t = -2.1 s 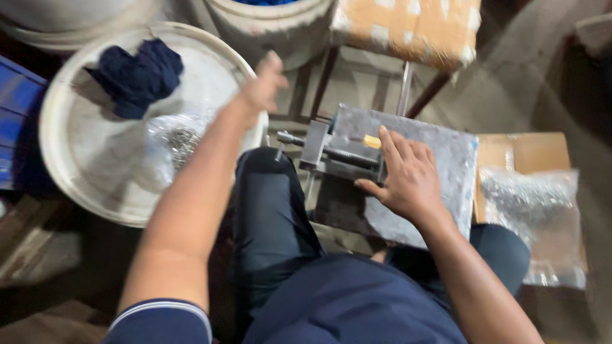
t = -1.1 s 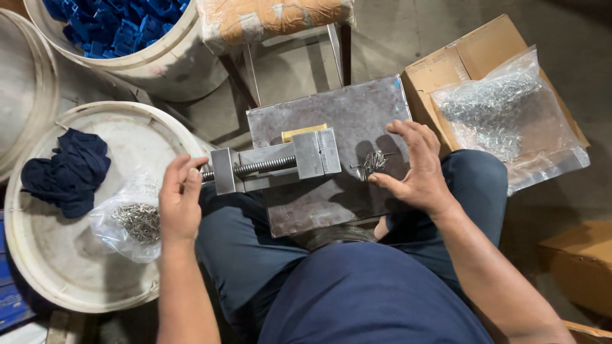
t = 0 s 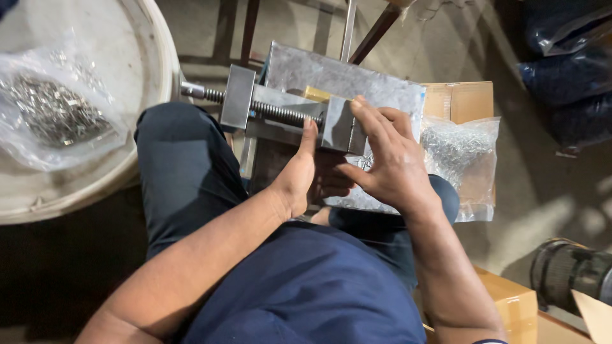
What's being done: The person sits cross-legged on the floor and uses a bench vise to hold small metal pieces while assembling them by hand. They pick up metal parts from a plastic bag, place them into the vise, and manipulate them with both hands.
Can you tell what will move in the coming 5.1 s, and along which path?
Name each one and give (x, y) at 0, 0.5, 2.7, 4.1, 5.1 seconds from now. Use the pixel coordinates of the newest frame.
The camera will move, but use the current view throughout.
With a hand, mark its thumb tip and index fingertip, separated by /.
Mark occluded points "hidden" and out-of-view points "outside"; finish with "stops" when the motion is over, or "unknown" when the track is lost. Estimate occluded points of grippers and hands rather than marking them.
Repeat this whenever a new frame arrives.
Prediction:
right hand: (342, 170)/(355, 101) (337, 205)/(357, 142) (353, 176)/(354, 158) (389, 178)/(387, 168) (357, 184)/(355, 180)

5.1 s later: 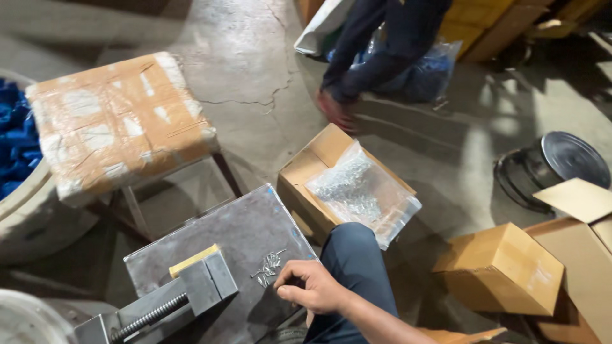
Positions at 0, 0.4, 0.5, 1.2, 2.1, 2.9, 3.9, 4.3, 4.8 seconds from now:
right hand: (281, 292)/(279, 288) (291, 284)/(288, 280) (294, 274)/(290, 271) (291, 283)/(287, 276) (279, 291)/(275, 280) (290, 281)/(285, 274) (274, 275)/(269, 265) (266, 273)/(265, 265) (269, 269)/(270, 262)

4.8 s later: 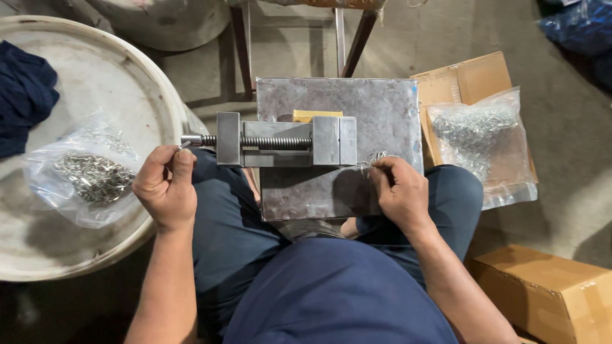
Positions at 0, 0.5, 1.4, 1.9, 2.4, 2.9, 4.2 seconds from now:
small metal pin: hidden (368, 168) (355, 191) (353, 132) (346, 133) (346, 133) hidden
left hand: (188, 150)/(182, 149) (175, 123)/(169, 127) (352, 195)/(350, 197) (347, 192)/(354, 187) (344, 193)/(349, 187) (344, 192)/(345, 186) (327, 201)/(329, 192)
right hand: (373, 169)/(377, 163) (372, 171)/(377, 167) (362, 190)/(361, 187) (358, 135)/(356, 129) (381, 158)/(381, 150) (366, 172)/(365, 165) (341, 198)/(343, 191)

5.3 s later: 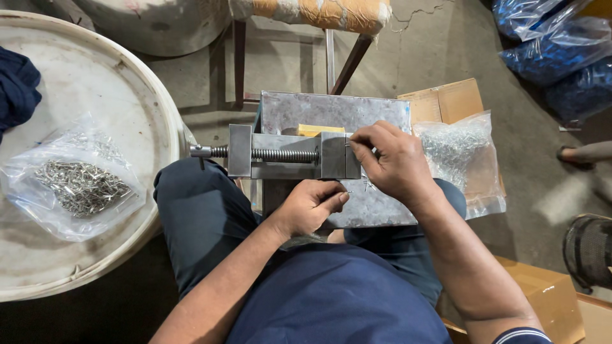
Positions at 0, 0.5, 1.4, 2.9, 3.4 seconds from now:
small metal pin: hidden (350, 192) (350, 143) hidden hidden
left hand: (346, 197)/(345, 204) (345, 199)/(349, 202) (348, 202)/(352, 200) (359, 205)/(355, 203) (353, 204)/(353, 201)
right hand: (354, 145)/(355, 139) (358, 190)/(357, 182) (355, 143)/(354, 137) (368, 192)/(364, 192) (367, 185)/(369, 181)

